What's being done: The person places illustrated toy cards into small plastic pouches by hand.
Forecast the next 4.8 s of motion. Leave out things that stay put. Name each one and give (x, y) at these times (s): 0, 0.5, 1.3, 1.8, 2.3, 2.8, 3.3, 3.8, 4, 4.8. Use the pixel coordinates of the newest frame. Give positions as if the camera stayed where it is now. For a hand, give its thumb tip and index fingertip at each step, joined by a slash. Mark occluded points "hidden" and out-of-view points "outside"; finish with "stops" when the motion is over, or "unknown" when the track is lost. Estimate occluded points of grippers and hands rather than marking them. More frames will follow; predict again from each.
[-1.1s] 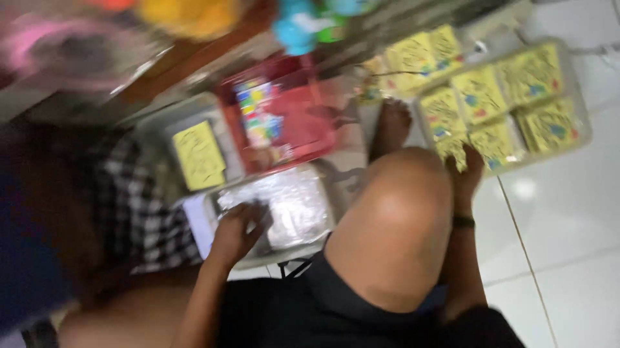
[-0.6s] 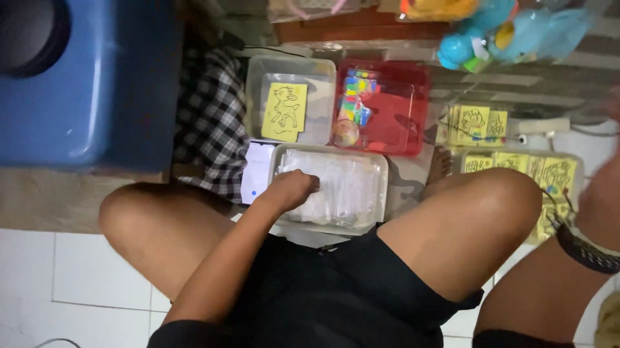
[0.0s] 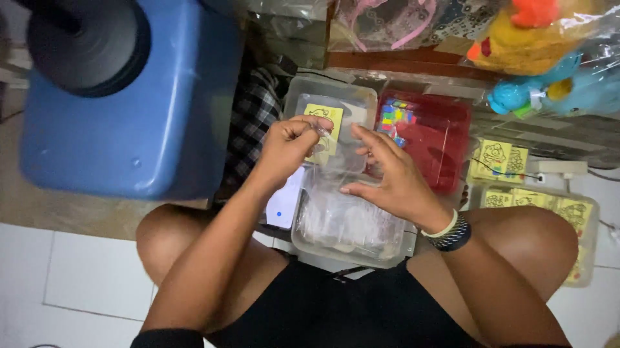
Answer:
small clear plastic pouch: (325, 155) (334, 149) (336, 156) (345, 173) (346, 163) (352, 166) (352, 153) (353, 162) (352, 158) (354, 153)
left hand: (315, 138)/(312, 155) (319, 131)/(320, 148) (318, 145)/(319, 167) (331, 130)/(329, 158) (340, 154)/(339, 129) (342, 159)/(350, 144) (343, 150)/(321, 144) (347, 160)/(349, 146) (341, 158)/(340, 144) (339, 152)/(343, 142)
right hand: (344, 192)/(352, 126) (363, 148)/(351, 136) (346, 168)/(350, 127) (356, 159)/(355, 147) (347, 159)/(351, 135) (362, 150)/(359, 151) (367, 147)/(368, 146) (370, 143)/(369, 137) (381, 137)/(381, 126) (374, 146)/(379, 139)

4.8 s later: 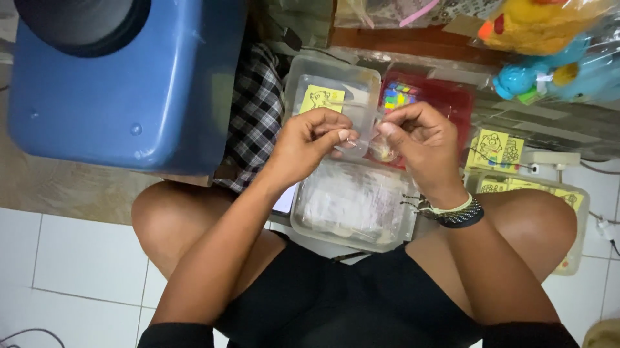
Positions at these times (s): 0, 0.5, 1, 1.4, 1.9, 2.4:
small clear plastic pouch: (360, 135) (363, 120) (362, 124) (357, 139) stops
left hand: (345, 134)/(349, 124) (341, 127)/(332, 105) (344, 135)/(354, 119) (346, 137)/(358, 124) stops
right hand: (381, 129)/(386, 121) (392, 118)/(398, 132) (372, 134)/(370, 126) (368, 145)/(370, 120) (367, 146)/(374, 117) (370, 138)/(376, 127)

